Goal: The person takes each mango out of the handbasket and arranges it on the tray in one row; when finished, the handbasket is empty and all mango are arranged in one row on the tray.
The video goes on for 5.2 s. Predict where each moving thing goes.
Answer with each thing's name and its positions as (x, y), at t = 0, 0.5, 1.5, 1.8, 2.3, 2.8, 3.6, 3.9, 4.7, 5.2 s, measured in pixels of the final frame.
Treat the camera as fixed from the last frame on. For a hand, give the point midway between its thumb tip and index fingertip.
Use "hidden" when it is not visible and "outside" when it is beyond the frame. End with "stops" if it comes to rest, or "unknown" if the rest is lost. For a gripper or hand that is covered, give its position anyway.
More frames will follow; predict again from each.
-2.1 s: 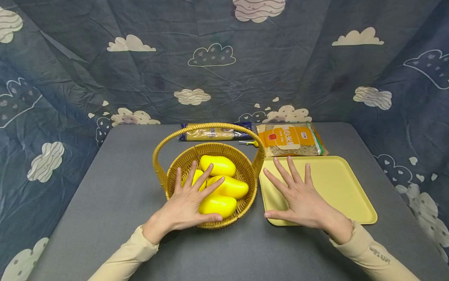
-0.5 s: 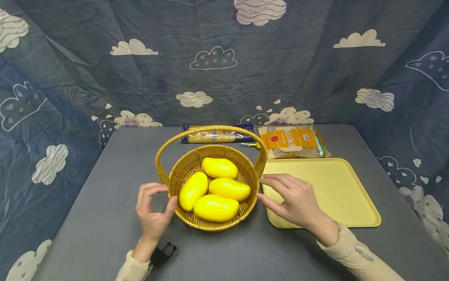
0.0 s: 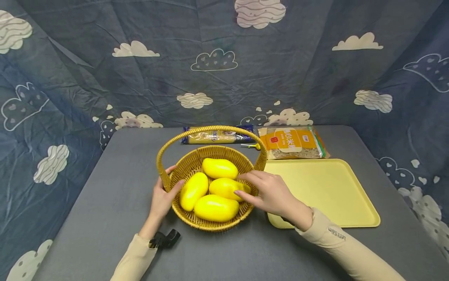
yellow mango: (229, 189) (229, 189) (228, 189) (227, 189) (227, 188) (226, 186) (226, 183) (231, 181) (264, 184) (285, 180)
right hand: (243, 186) (231, 182) (229, 185) (228, 186) (229, 185) (229, 183) (231, 178) (238, 179) (273, 181) (295, 175)

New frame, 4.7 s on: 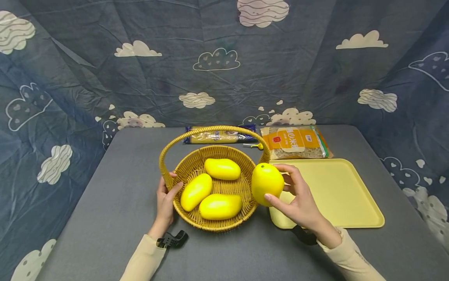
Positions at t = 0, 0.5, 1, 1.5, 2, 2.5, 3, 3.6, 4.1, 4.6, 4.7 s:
yellow mango: (267, 184) (289, 180) (287, 184) (281, 187) (280, 188) (280, 187) (278, 186) (278, 183) stops
right hand: (276, 181) (298, 175) (295, 174) (291, 178) (290, 179) (291, 178) (291, 177) (297, 177) (288, 177) (262, 181) (254, 182)

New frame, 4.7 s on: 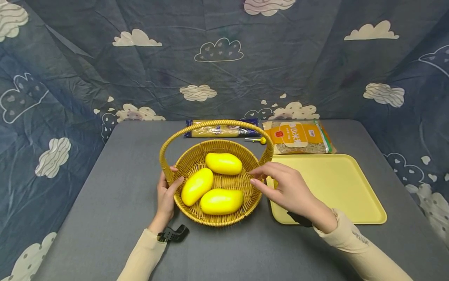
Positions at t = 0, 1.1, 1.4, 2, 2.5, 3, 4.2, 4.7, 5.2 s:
yellow mango: (222, 201) (222, 201) (222, 201) (222, 202) (222, 202) (225, 198) (223, 183) (240, 177) (264, 169)
right hand: (257, 179) (219, 192) (220, 195) (220, 198) (219, 199) (222, 197) (225, 177) (248, 171) (276, 163)

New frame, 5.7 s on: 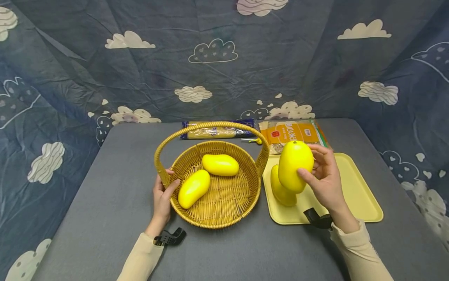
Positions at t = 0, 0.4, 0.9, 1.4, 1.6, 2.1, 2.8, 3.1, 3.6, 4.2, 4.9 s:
yellow mango: (295, 166) (313, 161) (314, 168) (309, 176) (308, 179) (307, 182) stops
right hand: (308, 157) (326, 152) (326, 157) (319, 163) (318, 166) (315, 169) (318, 171) (325, 171) (315, 168) (276, 171) (234, 172)

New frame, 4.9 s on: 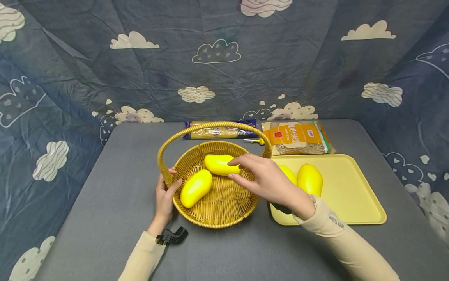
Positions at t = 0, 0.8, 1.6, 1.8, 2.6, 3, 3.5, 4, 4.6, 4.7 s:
right hand: (236, 172) (221, 160) (224, 160) (226, 161) (224, 162) (224, 164) (226, 165) (228, 168) stops

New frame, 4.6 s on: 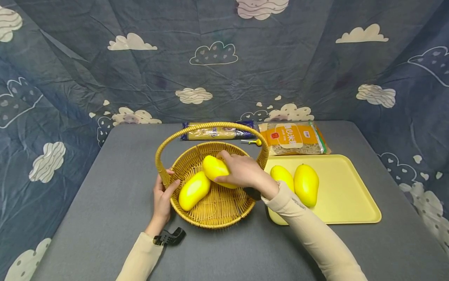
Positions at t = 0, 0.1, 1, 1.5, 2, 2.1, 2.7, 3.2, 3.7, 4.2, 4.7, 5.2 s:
yellow mango: (220, 172) (220, 172) (226, 174) (244, 178) (270, 176) (276, 175) (312, 164) (328, 167) (333, 172) (331, 176) (328, 181) (328, 182)
right hand: (223, 169) (223, 169) (230, 172) (251, 179) (279, 178) (286, 176) (321, 165) (336, 164) (342, 167) (338, 171) (335, 174) (334, 175)

